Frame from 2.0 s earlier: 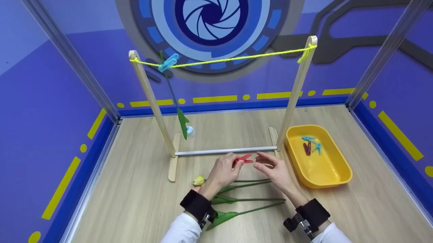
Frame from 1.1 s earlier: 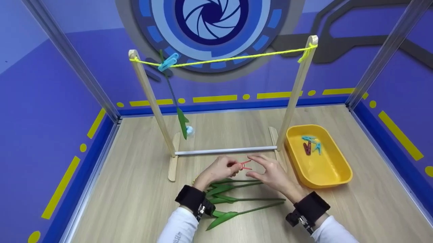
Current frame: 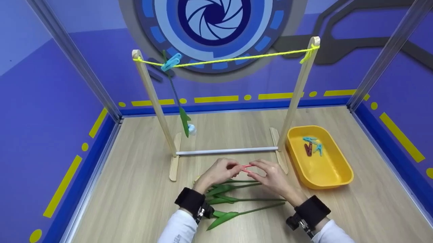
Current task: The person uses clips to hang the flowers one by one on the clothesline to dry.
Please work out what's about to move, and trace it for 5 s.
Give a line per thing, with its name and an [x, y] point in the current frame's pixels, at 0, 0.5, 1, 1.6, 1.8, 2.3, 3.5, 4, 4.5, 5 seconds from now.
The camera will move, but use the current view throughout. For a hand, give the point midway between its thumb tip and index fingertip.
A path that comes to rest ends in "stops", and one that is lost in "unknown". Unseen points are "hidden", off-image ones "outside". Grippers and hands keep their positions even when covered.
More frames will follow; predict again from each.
red clothespin: [246, 168] [248, 168] [252, 168] [256, 167] [256, 166] [258, 166] stops
yellow tulip: [234, 181] [234, 181] [234, 181] [234, 181] [234, 181] [234, 181] [234, 179] [231, 167] [226, 161] [223, 156]
left hand: [245, 172] [238, 170] [238, 168] [237, 171] [238, 175] [237, 179] [234, 180] [232, 171] [227, 166] [225, 160]
right hand: [251, 171] [255, 171] [259, 172] [263, 172] [263, 172] [265, 172] stops

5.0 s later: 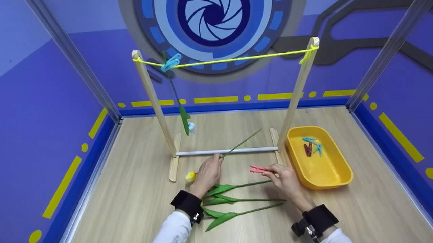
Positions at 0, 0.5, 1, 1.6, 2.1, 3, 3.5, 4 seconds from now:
yellow tulip: [223, 156] [219, 149] [209, 139] [198, 127] [193, 120] [193, 113] stops
left hand: [225, 161] [222, 155] [214, 145] [204, 134] [201, 127] [201, 120] [203, 119] [204, 118]
right hand: [265, 175] [264, 174] [264, 175] [263, 175] [262, 175] [262, 176] [261, 172] [259, 169]

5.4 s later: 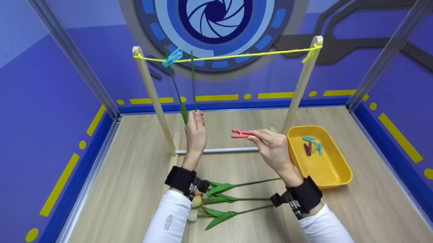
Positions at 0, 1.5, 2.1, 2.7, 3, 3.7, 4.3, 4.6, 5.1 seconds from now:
red clothespin: [242, 134] [210, 62] [206, 53] [197, 63] stops
left hand: [204, 117] [203, 116] [205, 115] [205, 117] [203, 118] [204, 117] [204, 118] [201, 120] [209, 129]
right hand: [250, 138] [220, 64] [216, 51] [206, 60] [205, 61] [205, 56] [236, 87] [253, 102] [282, 123]

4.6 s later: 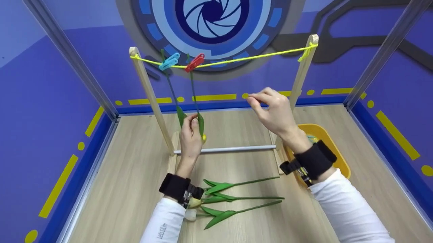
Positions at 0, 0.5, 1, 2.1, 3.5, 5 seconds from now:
left hand: [199, 120] [207, 128] [230, 145] [249, 160] [252, 167] [255, 161]
right hand: [251, 102] [279, 122] [291, 135] [309, 143] [298, 157] [258, 152]

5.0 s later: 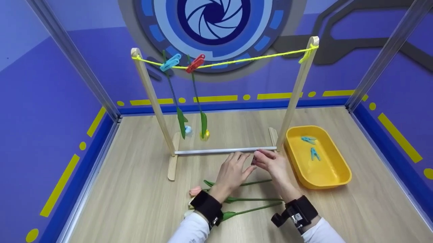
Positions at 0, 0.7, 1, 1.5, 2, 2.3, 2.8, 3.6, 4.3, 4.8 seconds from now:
purple clothespin: [254, 161] [248, 161] [249, 159] [246, 157] [247, 162] [248, 165] [250, 166] [260, 164] stops
left hand: [255, 162] [251, 165] [249, 164] [246, 160] [246, 165] [246, 168] [246, 166] [240, 173] [239, 186] [238, 188]
right hand: [259, 153] [255, 157] [259, 156] [261, 159] [254, 165] [252, 167] [255, 169] [266, 168] stops

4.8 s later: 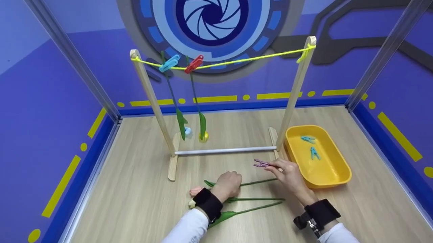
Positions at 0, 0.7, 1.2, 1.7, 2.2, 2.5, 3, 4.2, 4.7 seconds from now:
purple clothespin: [262, 164] [262, 164] [262, 164] [262, 166] [261, 166] [261, 166] [260, 166] [260, 164] [258, 149]
pink tulip: [238, 185] [233, 178] [228, 167] [226, 159] [227, 149] [222, 138] [214, 122] [214, 108] [215, 107]
left hand: [238, 188] [232, 183] [229, 173] [229, 164] [231, 155] [228, 143] [221, 128] [220, 115] [221, 114]
right hand: [268, 170] [268, 170] [268, 170] [268, 170] [268, 170] [267, 171] [266, 172] [267, 167] [267, 151]

